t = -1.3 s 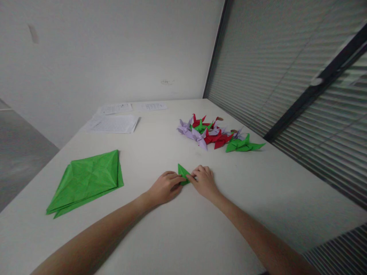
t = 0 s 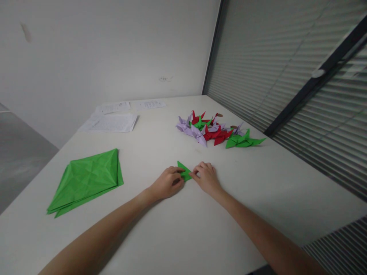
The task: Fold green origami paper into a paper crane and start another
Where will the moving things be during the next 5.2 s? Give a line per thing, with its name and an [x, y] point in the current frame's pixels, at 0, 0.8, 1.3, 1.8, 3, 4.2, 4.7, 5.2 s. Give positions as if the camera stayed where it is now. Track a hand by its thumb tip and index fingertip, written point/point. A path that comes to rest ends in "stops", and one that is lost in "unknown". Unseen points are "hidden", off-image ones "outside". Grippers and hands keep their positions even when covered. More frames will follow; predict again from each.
left hand: [183, 180]/[182, 184] [182, 189]/[187, 182] [182, 189]/[187, 182] [182, 189]/[191, 180] [183, 190]/[190, 177] [181, 185]/[184, 181] [179, 179]/[179, 169] [179, 179]/[181, 168]
right hand: [190, 172]/[194, 175] [192, 170]/[198, 173] [192, 182]/[185, 184] [197, 176]/[190, 174] [193, 173]/[190, 171] [195, 173]/[191, 168] [192, 175]/[189, 169] [192, 176]/[189, 170]

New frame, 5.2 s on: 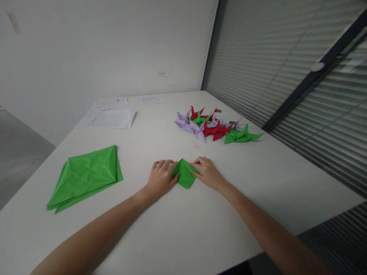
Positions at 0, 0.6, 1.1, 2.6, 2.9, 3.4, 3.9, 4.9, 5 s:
partly folded green origami paper: [185, 173] [184, 173] [187, 171] [184, 182] [183, 183] [185, 178] [179, 166] [181, 170] [181, 170]
left hand: [178, 174]/[180, 163] [174, 171]/[177, 167] [176, 171]/[179, 167] [175, 175]/[181, 171] [177, 175]/[178, 177] [183, 170]/[182, 159] [184, 182]/[186, 179] [181, 177]/[181, 176] [181, 175]/[182, 172]
right hand: [191, 171]/[188, 166] [191, 171]/[186, 161] [194, 166]/[198, 174] [188, 173]/[190, 175] [186, 176]/[192, 182] [189, 171]/[190, 175] [190, 169]/[189, 156] [191, 176]/[191, 176] [191, 173]/[191, 174]

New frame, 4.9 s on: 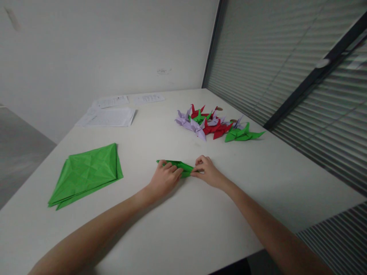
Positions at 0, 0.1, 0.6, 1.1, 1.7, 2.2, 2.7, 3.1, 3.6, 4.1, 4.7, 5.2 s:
partly folded green origami paper: [181, 168] [181, 168] [182, 164] [182, 162] [182, 161] [183, 161] [182, 161] [183, 162] [183, 162] [185, 167] [187, 170] [187, 172]
left hand: [181, 175]/[181, 174] [181, 174]/[182, 171] [185, 183]/[186, 174] [185, 185]/[187, 171] [185, 185]/[186, 170] [185, 185]/[186, 171] [185, 185]/[186, 171] [182, 180]/[181, 169] [182, 181]/[182, 171] [185, 181]/[183, 167] [174, 177]/[183, 169] [180, 174]/[182, 170]
right hand: [191, 174]/[191, 174] [191, 172]/[192, 173] [194, 167]/[197, 169] [196, 165]/[196, 165] [200, 164]/[199, 161] [202, 168]/[198, 162] [200, 163]/[196, 160] [201, 163]/[197, 159] [201, 165]/[195, 160] [193, 173]/[195, 176] [192, 174]/[191, 169] [188, 173]/[188, 173]

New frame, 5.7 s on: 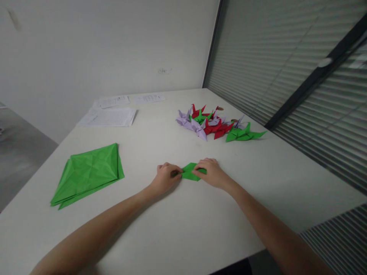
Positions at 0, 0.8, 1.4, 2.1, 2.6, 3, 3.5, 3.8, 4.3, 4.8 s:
left hand: [180, 175]/[182, 173] [176, 175]/[177, 175] [173, 177]/[176, 175] [170, 177]/[176, 176] [173, 176]/[175, 173] [169, 174]/[176, 175] [189, 200]/[185, 184] [193, 202]/[184, 184] [193, 202]/[187, 181] [193, 203]/[190, 180]
right hand: [193, 170]/[194, 172] [187, 171]/[192, 174] [187, 170]/[192, 174] [185, 173]/[192, 174] [185, 173]/[192, 174] [185, 173]/[192, 174] [185, 174]/[192, 175] [186, 173]/[193, 173] [190, 169]/[195, 174] [190, 170]/[197, 173]

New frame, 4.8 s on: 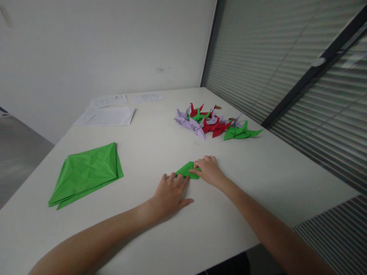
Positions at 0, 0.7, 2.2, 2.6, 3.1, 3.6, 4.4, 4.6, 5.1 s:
left hand: [192, 200]/[189, 178] [201, 205]/[196, 178] [200, 207]/[197, 180] [198, 206]/[197, 175] stops
right hand: [189, 168]/[195, 171] [195, 169]/[195, 168] [198, 169]/[198, 168] [198, 170]/[197, 169] [202, 169]/[200, 168] [207, 167]/[205, 165] [210, 160]/[210, 162] [207, 165]/[209, 165] [208, 160]/[208, 161]

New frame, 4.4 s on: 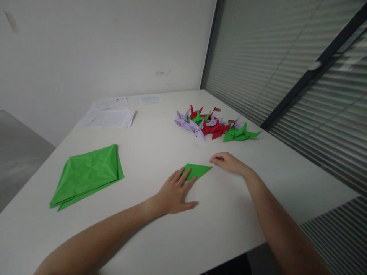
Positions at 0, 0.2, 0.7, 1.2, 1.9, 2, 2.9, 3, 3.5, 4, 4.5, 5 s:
left hand: [198, 206]/[196, 178] [198, 206]/[196, 178] [197, 206]/[197, 178] [187, 183]/[191, 169] [186, 180]/[188, 172] [189, 185]/[189, 174] [187, 187]/[187, 178] [187, 188]/[185, 180] [186, 187]/[186, 184] [185, 188]/[184, 184] [186, 190]/[184, 184] [184, 180]/[180, 185]
right hand: [209, 161]/[210, 164] [207, 167]/[209, 166] [208, 161]/[208, 162] [198, 169]/[199, 171] [195, 171]/[191, 163] [195, 171]/[191, 162] [195, 175]/[194, 173] [197, 176]/[196, 174] [196, 189]/[193, 182] [195, 187]/[192, 181] [196, 187]/[191, 181] [197, 189]/[190, 178]

